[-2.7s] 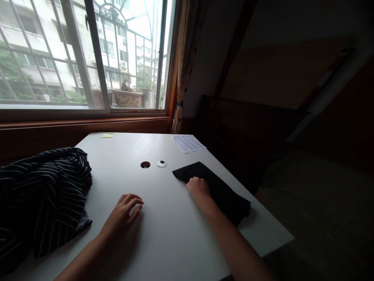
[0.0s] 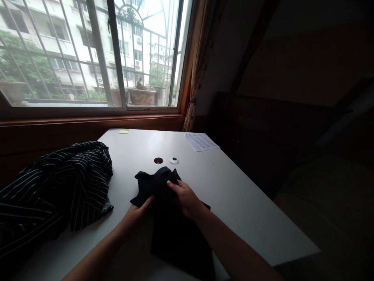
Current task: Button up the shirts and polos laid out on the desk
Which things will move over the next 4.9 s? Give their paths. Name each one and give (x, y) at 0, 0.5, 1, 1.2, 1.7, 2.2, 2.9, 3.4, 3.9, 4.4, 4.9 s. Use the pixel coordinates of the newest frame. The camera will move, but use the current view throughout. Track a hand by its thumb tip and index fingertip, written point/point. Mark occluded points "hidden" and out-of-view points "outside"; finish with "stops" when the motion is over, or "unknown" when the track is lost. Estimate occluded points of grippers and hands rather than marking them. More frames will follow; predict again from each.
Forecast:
black polo shirt: (172, 215) (175, 192) (168, 209) (168, 209) (170, 210) (171, 212) (168, 213) (165, 219) (165, 219) (168, 227) (165, 228)
left hand: (152, 197)/(154, 195) (113, 151)/(115, 151) (130, 155)/(128, 149) (146, 215)/(155, 203) (133, 223)/(134, 227) (123, 274)/(133, 279) (160, 189)/(159, 178) (152, 219)/(153, 201) (156, 177)/(161, 172) (155, 194)/(155, 193) (152, 194)/(155, 194)
right hand: (170, 180)/(166, 182) (229, 149)/(227, 149) (214, 154)/(215, 151) (199, 202)/(196, 195) (210, 219)/(207, 219) (225, 193)/(222, 195) (168, 181)/(166, 176) (173, 201)/(167, 194) (176, 206)/(169, 200) (180, 209)/(173, 206) (160, 195)/(156, 190)

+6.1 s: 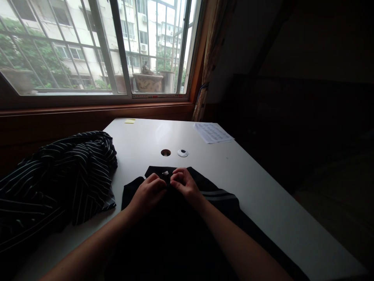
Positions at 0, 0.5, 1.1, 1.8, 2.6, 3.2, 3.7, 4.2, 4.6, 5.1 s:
left hand: (167, 190)/(167, 189) (163, 187)/(160, 189) (166, 192)/(164, 193) (161, 188)/(159, 190) (162, 185)/(163, 186) (162, 185)/(163, 186) (163, 185)/(163, 186) (165, 186)/(165, 187) (163, 189)/(166, 187) (163, 190)/(167, 190)
right hand: (172, 182)/(174, 174) (171, 191)/(170, 182) (173, 182)/(174, 179) (166, 192)/(166, 186) (168, 190)/(167, 183) (165, 189)/(163, 185) (164, 188)/(163, 184) (165, 185)/(166, 184) (166, 186)/(167, 188) (167, 181)/(168, 185)

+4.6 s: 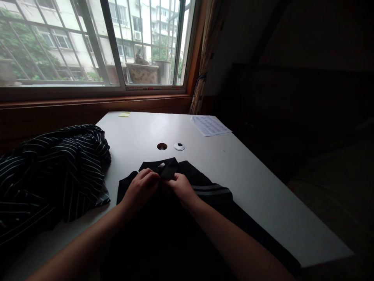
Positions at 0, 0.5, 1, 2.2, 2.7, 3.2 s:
left hand: (158, 183)/(161, 181) (158, 184)/(162, 183) (155, 179)/(160, 173) (152, 178)/(152, 179) (158, 186)/(157, 190) (164, 190)/(165, 186)
right hand: (162, 180)/(162, 182) (162, 175)/(164, 179) (167, 172)/(169, 179) (179, 164)/(172, 170) (172, 173)/(168, 165) (173, 173)/(166, 166)

